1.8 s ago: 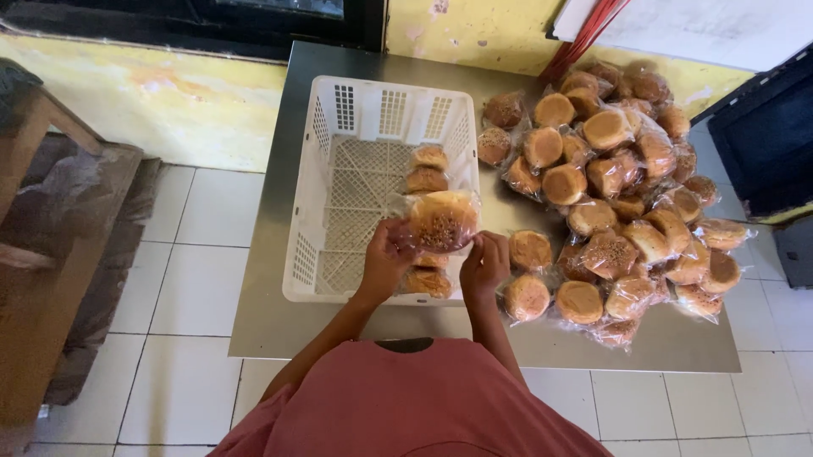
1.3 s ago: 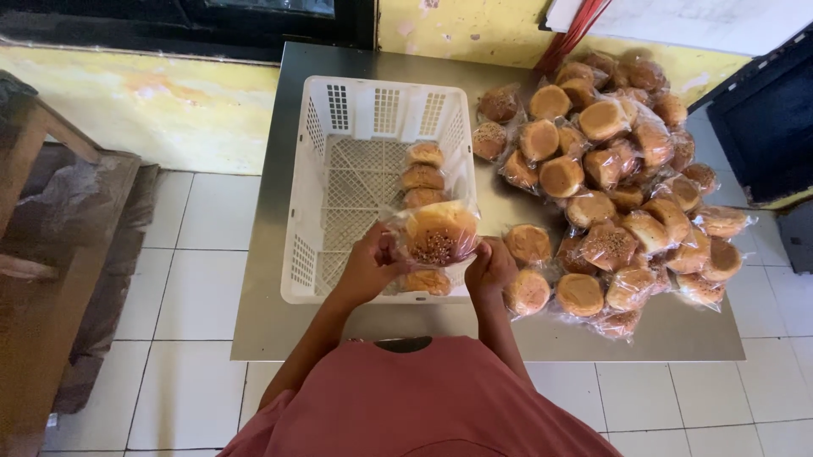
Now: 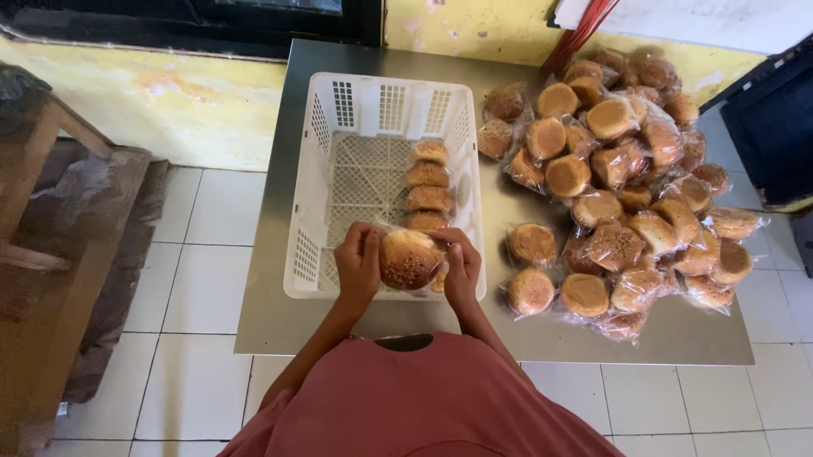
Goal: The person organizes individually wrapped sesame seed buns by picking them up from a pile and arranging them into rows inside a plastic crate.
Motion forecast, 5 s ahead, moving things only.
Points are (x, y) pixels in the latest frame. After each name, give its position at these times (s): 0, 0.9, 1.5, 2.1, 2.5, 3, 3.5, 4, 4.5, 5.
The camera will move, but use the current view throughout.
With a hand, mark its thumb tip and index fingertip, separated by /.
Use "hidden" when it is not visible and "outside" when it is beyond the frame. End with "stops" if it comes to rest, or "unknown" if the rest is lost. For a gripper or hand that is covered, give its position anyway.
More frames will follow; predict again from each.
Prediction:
wrapped sesame bun: (409, 259) (408, 263) (392, 251) (429, 219) (452, 131) (425, 117) (421, 129) (419, 134) (429, 131) (429, 131)
left hand: (375, 230)/(380, 234) (383, 237)/(377, 244) (358, 220)/(343, 226) (382, 231)/(382, 221) (346, 243)/(346, 239) (358, 253)/(355, 241) (358, 251)/(357, 242) (357, 252)/(356, 242) (362, 250)/(359, 242) (405, 275)/(403, 263)
right hand: (455, 242)/(436, 237) (429, 246)/(427, 239) (378, 291)/(392, 241) (447, 221)/(440, 207) (454, 143)/(469, 121) (430, 130)/(424, 102) (428, 131)/(423, 127) (425, 138)/(418, 131) (510, 179)/(513, 175) (522, 242)/(537, 225)

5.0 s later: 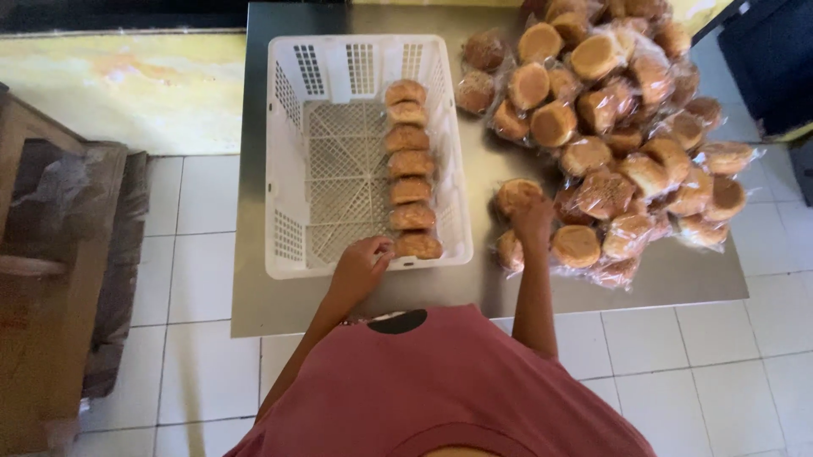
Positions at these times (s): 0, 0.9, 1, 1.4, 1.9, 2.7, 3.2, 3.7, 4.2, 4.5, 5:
wrapped sesame bun: (518, 198) (526, 177) (529, 181) (468, 216) (455, 242) (403, 243) (396, 242) (391, 244) (392, 242) (390, 242) (365, 225)
left hand: (391, 254)/(389, 242) (435, 236)/(434, 231) (444, 232)/(441, 225) (452, 225)/(443, 210) (412, 218)/(432, 215) (368, 226)/(371, 225) (362, 231)/(358, 225) (355, 228)/(358, 234) (347, 226)/(362, 223) (350, 222)/(362, 228) (315, 217)/(327, 222)
right hand: (511, 208)/(526, 189) (545, 188)/(526, 163) (553, 190)/(528, 163) (490, 211)/(475, 197) (476, 211)/(457, 211) (441, 209)/(429, 214) (437, 211)/(427, 215) (434, 216)/(422, 219) (436, 203)/(421, 216) (435, 203)/(420, 213) (406, 220)/(399, 222)

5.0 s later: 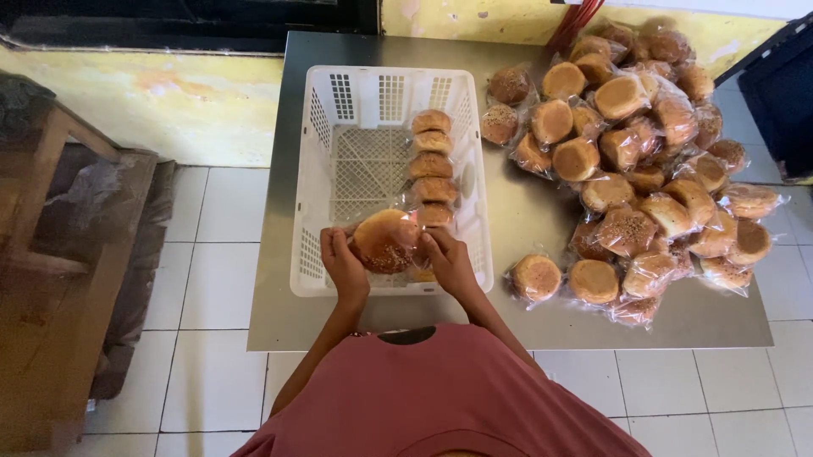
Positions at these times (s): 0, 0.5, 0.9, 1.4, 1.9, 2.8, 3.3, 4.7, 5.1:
wrapped sesame bun: (386, 240) (378, 232) (384, 235) (380, 229) (401, 225) (378, 258) (382, 264) (391, 272) (391, 272)
left hand: (337, 230)/(348, 236) (320, 231)/(326, 225) (330, 233)/(333, 227) (317, 221)/(323, 217) (392, 259)/(336, 200) (359, 247)/(353, 234) (361, 256)/(356, 253) (379, 273)/(371, 247) (450, 268)/(454, 244)
right hand: (426, 237)/(418, 239) (417, 245)/(409, 247) (427, 242)/(427, 235) (433, 241)/(435, 245) (448, 233)/(435, 233) (403, 251)/(404, 248) (407, 257)/(405, 254) (503, 227)/(505, 220) (509, 272)/(536, 243)

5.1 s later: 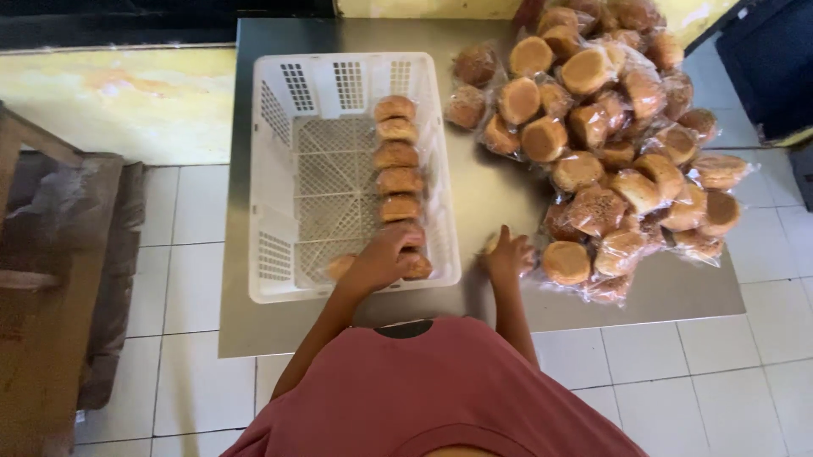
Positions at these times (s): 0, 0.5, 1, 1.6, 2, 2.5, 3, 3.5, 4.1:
wrapped sesame bun: (511, 254) (517, 221) (465, 233) (437, 245) (393, 240) (385, 230) (385, 251) (380, 254) (364, 241)
left hand: (417, 261)/(420, 236) (461, 238)/(459, 225) (427, 211)/(441, 208) (394, 218)/(407, 221) (349, 220)/(370, 217) (335, 222)/(347, 215) (366, 227)/(373, 223) (359, 227)/(362, 230) (322, 220)/(331, 225)
right hand: (483, 259)/(508, 229) (512, 232)/(523, 194) (498, 209)/(478, 207) (476, 212)/(472, 212) (448, 211)/(442, 214) (434, 216)/(430, 208) (425, 221)/(429, 218) (417, 222)/(415, 226) (416, 226)/(416, 230)

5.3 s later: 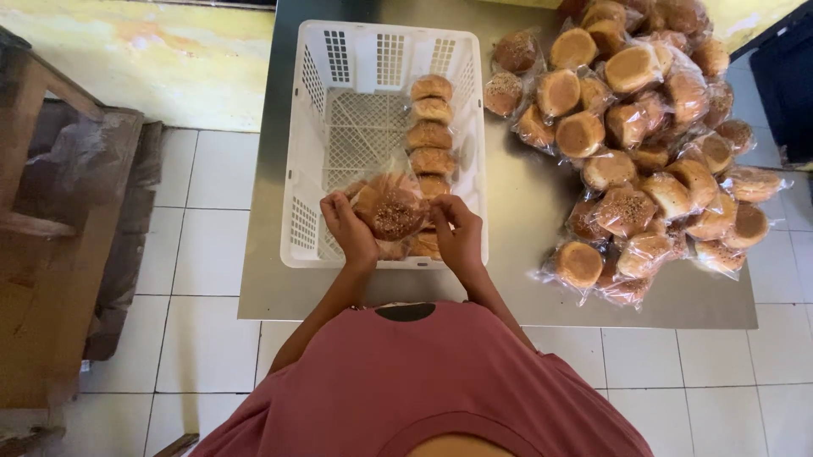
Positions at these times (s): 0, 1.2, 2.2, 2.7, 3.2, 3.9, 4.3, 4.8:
left hand: (335, 194)/(345, 194) (378, 212)/(367, 179) (373, 201)/(376, 194) (375, 208)/(363, 226) (380, 224)/(370, 216) (379, 223)/(360, 212) (445, 221)/(433, 192) (501, 221)/(498, 210)
right hand: (434, 209)/(433, 203) (437, 212)/(444, 192) (391, 227)/(389, 195) (398, 221)/(393, 204) (393, 218)/(391, 200) (408, 207)/(409, 203) (543, 214)/(572, 202) (552, 256)/(612, 245)

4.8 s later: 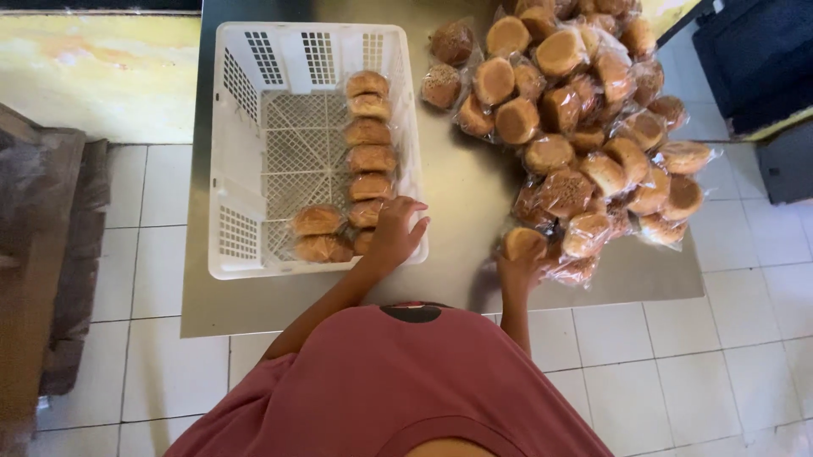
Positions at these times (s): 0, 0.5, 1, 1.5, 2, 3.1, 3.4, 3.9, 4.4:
wrapped sesame bun: (523, 245) (483, 214) (381, 213) (314, 227) (298, 230) (335, 227) (335, 216) (335, 221) (311, 202)
left hand: (427, 221)/(424, 210) (444, 221)/(427, 188) (360, 202)/(356, 192) (281, 200)/(291, 214) (253, 200)/(274, 208) (310, 195)/(312, 205) (298, 185)/(310, 199) (292, 187)/(306, 205) (256, 181)/(274, 180)
right hand: (494, 252)/(549, 238) (510, 231)/(480, 210) (428, 186)/(404, 191) (351, 195)/(350, 190) (347, 194)/(343, 190) (375, 200)/(377, 198) (385, 190)/(384, 191) (376, 182)/(376, 184) (350, 191)/(356, 200)

